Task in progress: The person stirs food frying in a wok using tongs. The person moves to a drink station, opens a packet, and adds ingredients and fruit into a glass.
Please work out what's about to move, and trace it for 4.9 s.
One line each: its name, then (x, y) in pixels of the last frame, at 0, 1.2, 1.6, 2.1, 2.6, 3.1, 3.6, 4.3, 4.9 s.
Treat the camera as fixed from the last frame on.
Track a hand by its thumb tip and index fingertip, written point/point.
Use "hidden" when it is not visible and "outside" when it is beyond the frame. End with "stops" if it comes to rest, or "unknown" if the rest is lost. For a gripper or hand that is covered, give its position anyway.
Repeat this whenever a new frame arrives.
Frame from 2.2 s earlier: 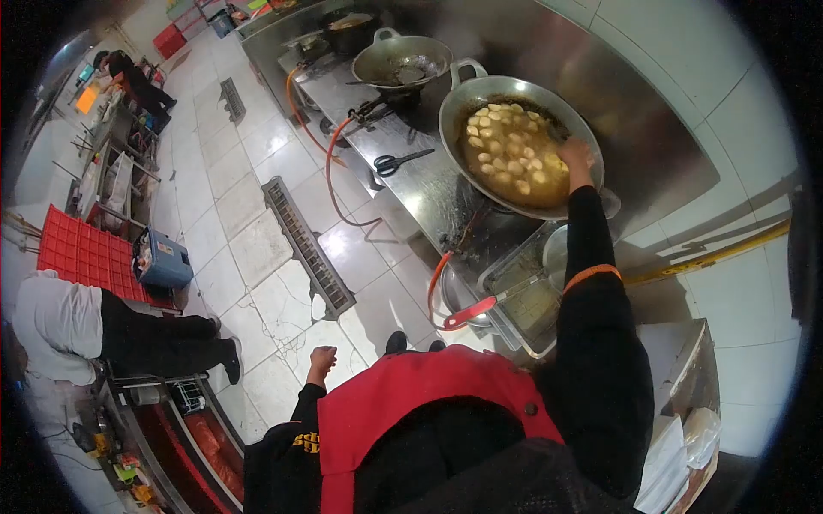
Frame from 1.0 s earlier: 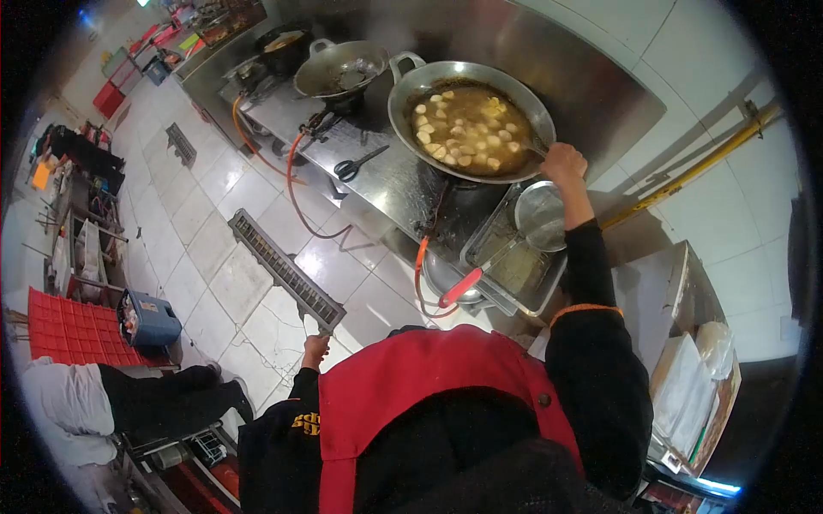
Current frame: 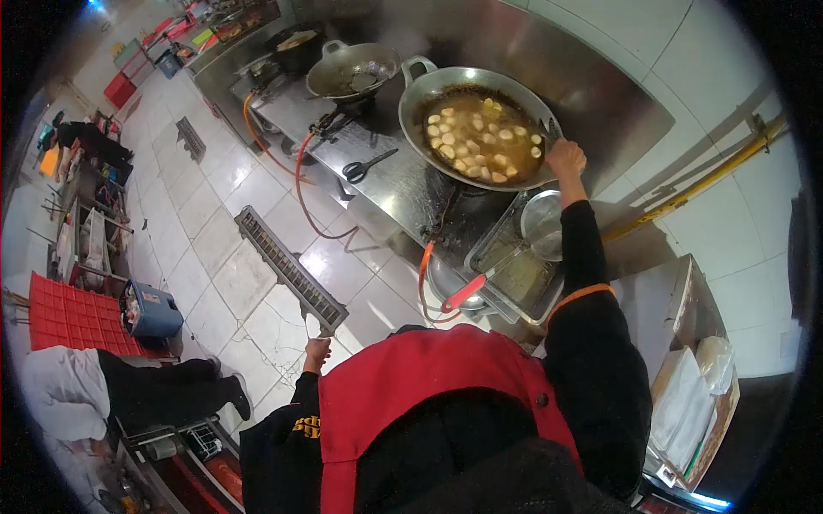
metal tongs: (549, 135) (530, 165) (490, 157) (531, 153) (482, 124) (509, 105) (478, 121) (483, 115) (506, 131)
left hand: (329, 339)/(329, 344) (332, 345)/(330, 352) (335, 340)/(334, 346) (334, 352)/(334, 359) (334, 348)/(335, 355) (333, 374)/(333, 380) (333, 360)/(334, 365) (331, 358)/(332, 364) (334, 348)/(336, 355)
right hand: (554, 154)/(558, 148) (544, 183)/(547, 172) (519, 183)/(514, 165) (538, 169)/(544, 162) (505, 146)/(500, 129) (513, 118)/(519, 116) (493, 131)/(494, 122) (489, 129)/(497, 128) (533, 144)/(533, 132)

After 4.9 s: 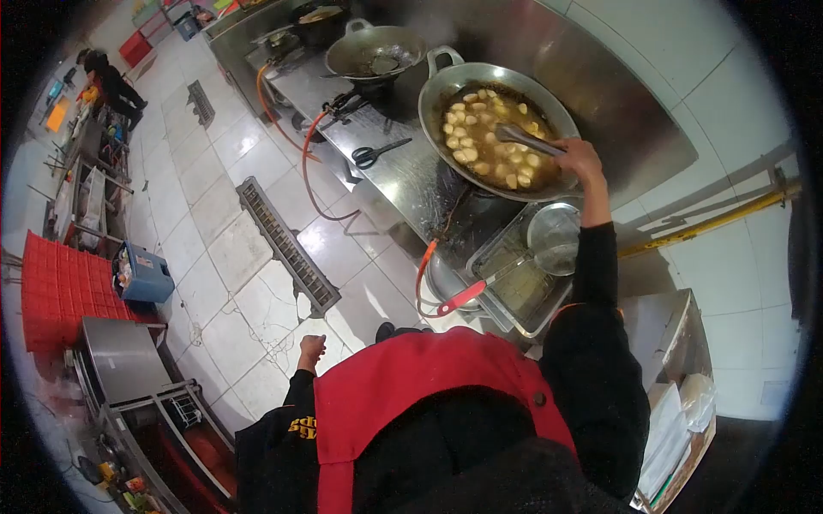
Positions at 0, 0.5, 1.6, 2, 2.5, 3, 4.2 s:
metal tongs: (530, 140) (544, 186) (509, 148) (527, 168) (520, 163) hidden (505, 141)
left hand: (324, 335)/(325, 342) (330, 331)/(330, 339) (327, 338)/(327, 346) (326, 338)/(326, 345) (326, 341)/(327, 349) (325, 362)/(320, 370) (334, 380)/(333, 382)
right hand: (556, 158)/(558, 145) (563, 205)/(565, 192) (528, 179)/(531, 161) (549, 190)/(550, 175) (541, 186)/(545, 171) (536, 137)/(543, 133) (519, 129)/(523, 119)

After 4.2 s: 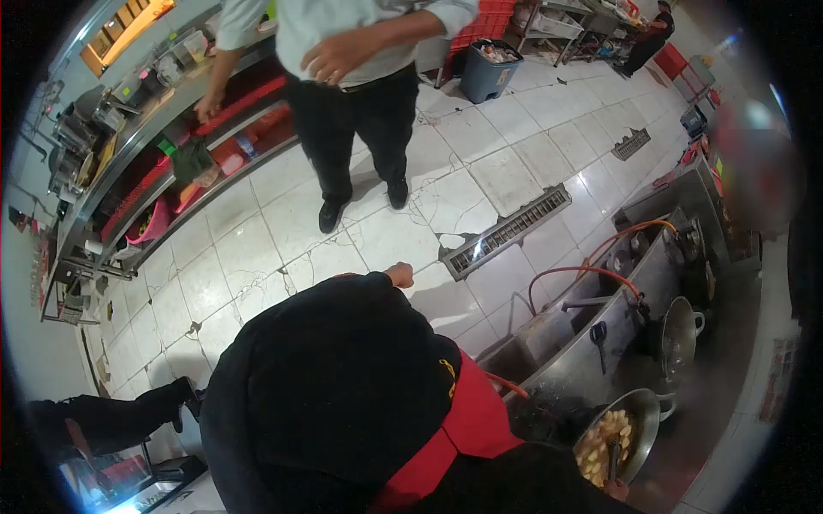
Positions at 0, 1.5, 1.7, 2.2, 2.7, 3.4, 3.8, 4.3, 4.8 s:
metal tongs: (613, 463) (574, 504) (558, 505) (486, 495) hidden hidden hidden hidden hidden
left hand: (409, 282)/(404, 278) (372, 270)/(360, 271) (370, 274)/(363, 275) (392, 286)/(386, 286) (360, 278)/(352, 277) (321, 318)/(314, 317) (313, 306)/(307, 305) (258, 340)/(260, 331) (225, 298)/(224, 301)
right hand: (622, 473)/(626, 475) (548, 508)/(559, 513) (529, 511)/outside (452, 483)/(461, 495) (461, 464)/(474, 476) (454, 368)/(457, 357) (446, 352)/(453, 341) (330, 285)/(336, 277) (306, 231)/(313, 229)

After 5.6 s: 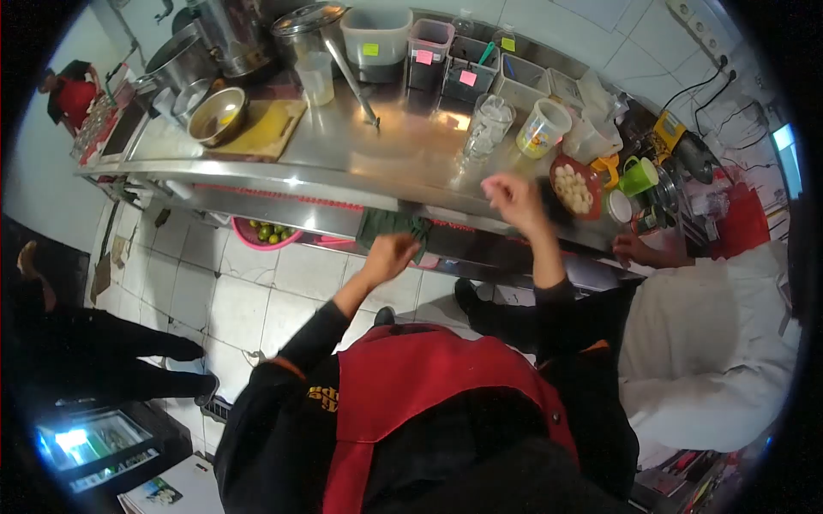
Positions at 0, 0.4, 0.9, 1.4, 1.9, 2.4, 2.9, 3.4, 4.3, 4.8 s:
glass mug with ice: (489, 126) (496, 119) (437, 103) (414, 77) (416, 66) (416, 67) (420, 76) stops
small metal syrup ladle: hidden (445, 23) (426, 30) (447, 33) (449, 32) (423, 20) (440, 24) (450, 35) stops
left hand: (419, 250)/(413, 244) (484, 144)/(473, 144) (419, 105)/(412, 110) (396, 72)/(392, 83) (395, 56)/(390, 68) (395, 55)/(393, 66) (399, 69)/(398, 79) (375, 78)/(377, 82) (393, 97)/(393, 98) (396, 98)/(396, 102)
right hand: (492, 190)/(489, 183) (461, 53)/(461, 46) (422, 22)/(423, 26) (461, 14)/(463, 16) outside (431, 12)/(430, 3) (433, 20)/(430, 10) (549, 69)/(555, 65) (559, 91)/(561, 87) (567, 105)/(572, 102)

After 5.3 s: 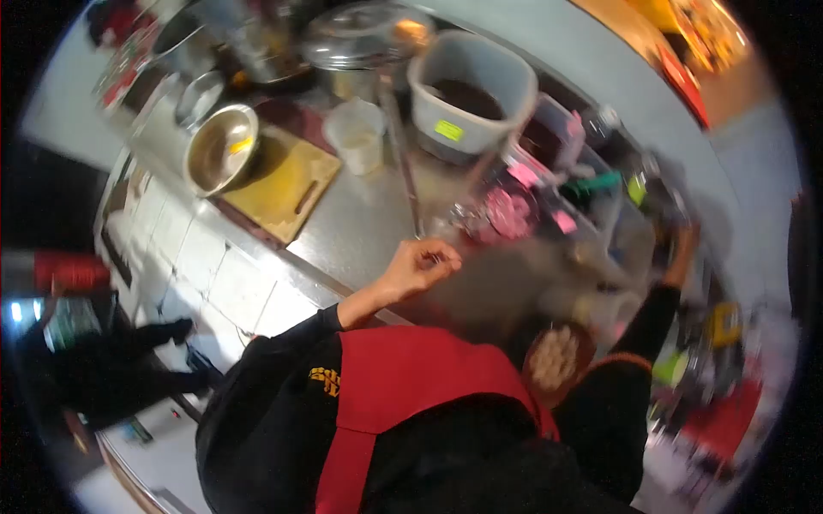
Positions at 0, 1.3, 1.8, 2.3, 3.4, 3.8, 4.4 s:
yellow and blue sachet: hidden (485, 311) (500, 337) (546, 344) (524, 355) (522, 348) (388, 263)
red bowl of lychees: (557, 359) (557, 359) (556, 361) (524, 333) stops
blue-handled cleaver: hidden hidden hidden hidden (605, 302) (577, 349) (577, 349)
black and white handled scissors: hidden hidden hidden (634, 289) (634, 289) (624, 309) (602, 344)
left hand: (452, 267)/(455, 264) (472, 272)/(498, 297) (500, 303)/(507, 324) (554, 311)/(557, 330) (516, 320)/(536, 331) (510, 315)/(530, 327) (385, 257)/(393, 241)
right hand: (678, 216)/(687, 212) (644, 350)/(646, 342) (610, 357)/(597, 354) (579, 355)/(579, 336) (607, 315)/(613, 315) (616, 276)/(617, 274) (608, 349)/(608, 327)

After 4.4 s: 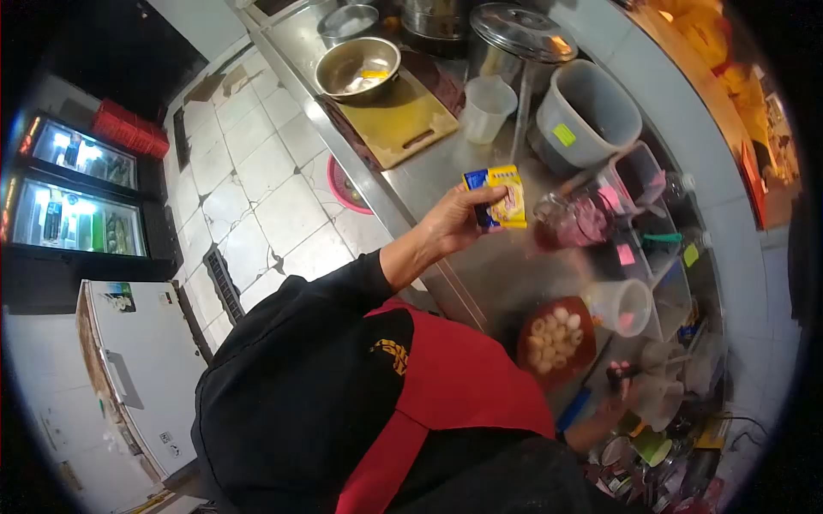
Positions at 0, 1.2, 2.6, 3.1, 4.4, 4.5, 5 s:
yellow and blue sachet: (496, 197) (455, 112) (637, 425) (659, 447) (680, 429) stops
black and white handled scissors: (621, 377) (457, 188) (450, 184) stops
left hand: (499, 187)/(506, 183) (440, 82)/(461, 93) (590, 327)/(592, 332) (590, 336)/(592, 339) (581, 300)/(588, 300) (569, 282)/(577, 281) (583, 274)/(587, 273)
right hand: (624, 384)/(630, 364) (454, 182)/(484, 162) (630, 418)/(637, 422) (654, 450)/(653, 453) (687, 315)/(687, 316) (683, 311)/(681, 311) (675, 319)/(671, 323)

